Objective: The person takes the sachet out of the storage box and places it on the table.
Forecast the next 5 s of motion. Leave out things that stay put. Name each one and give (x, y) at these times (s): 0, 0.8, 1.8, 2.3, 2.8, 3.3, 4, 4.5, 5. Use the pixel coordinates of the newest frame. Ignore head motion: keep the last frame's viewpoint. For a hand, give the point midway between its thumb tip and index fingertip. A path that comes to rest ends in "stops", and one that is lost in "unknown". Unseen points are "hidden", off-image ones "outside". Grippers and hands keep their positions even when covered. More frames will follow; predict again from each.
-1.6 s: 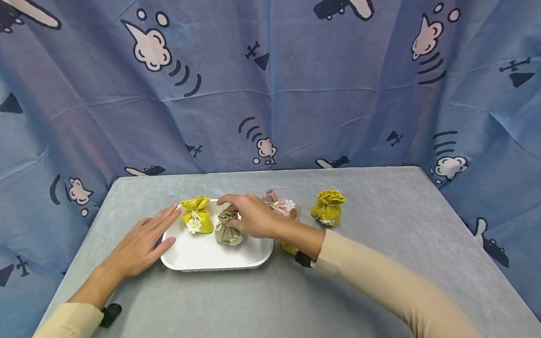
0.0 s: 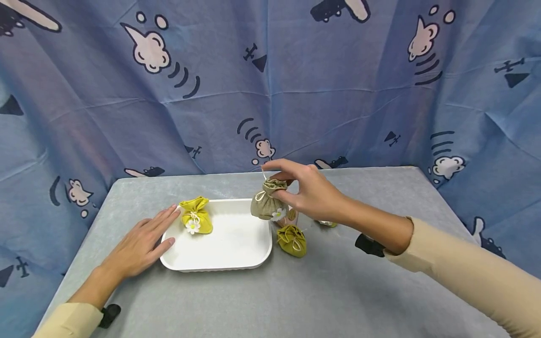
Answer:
gray-green drawstring sachet: (269, 202) (303, 203) (314, 218) (316, 222) (320, 227) stops
right hand: (275, 183) (312, 183) (322, 202) (326, 204) (330, 209) (326, 211) (288, 202) (260, 197) (233, 200)

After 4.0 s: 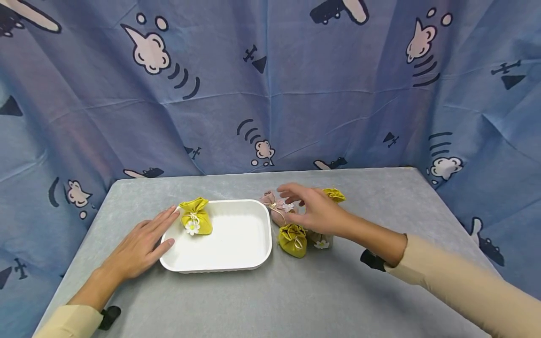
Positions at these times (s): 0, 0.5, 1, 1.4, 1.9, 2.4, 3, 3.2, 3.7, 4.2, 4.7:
right hand: (288, 203) (260, 198) (233, 201) (221, 200) (212, 201) (203, 202) (198, 204) (197, 208) (201, 212) (203, 213) (207, 209)

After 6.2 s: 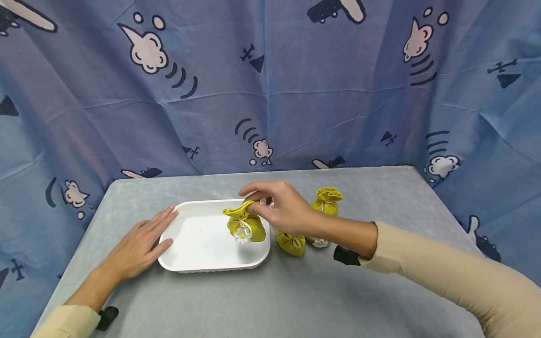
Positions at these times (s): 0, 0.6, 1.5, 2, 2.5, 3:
yellow sachet with white flower: (246, 223) (279, 205) (325, 201) (349, 202) (357, 217) hidden
right hand: (252, 202) (291, 183) (345, 178) (368, 178) (374, 195) unknown

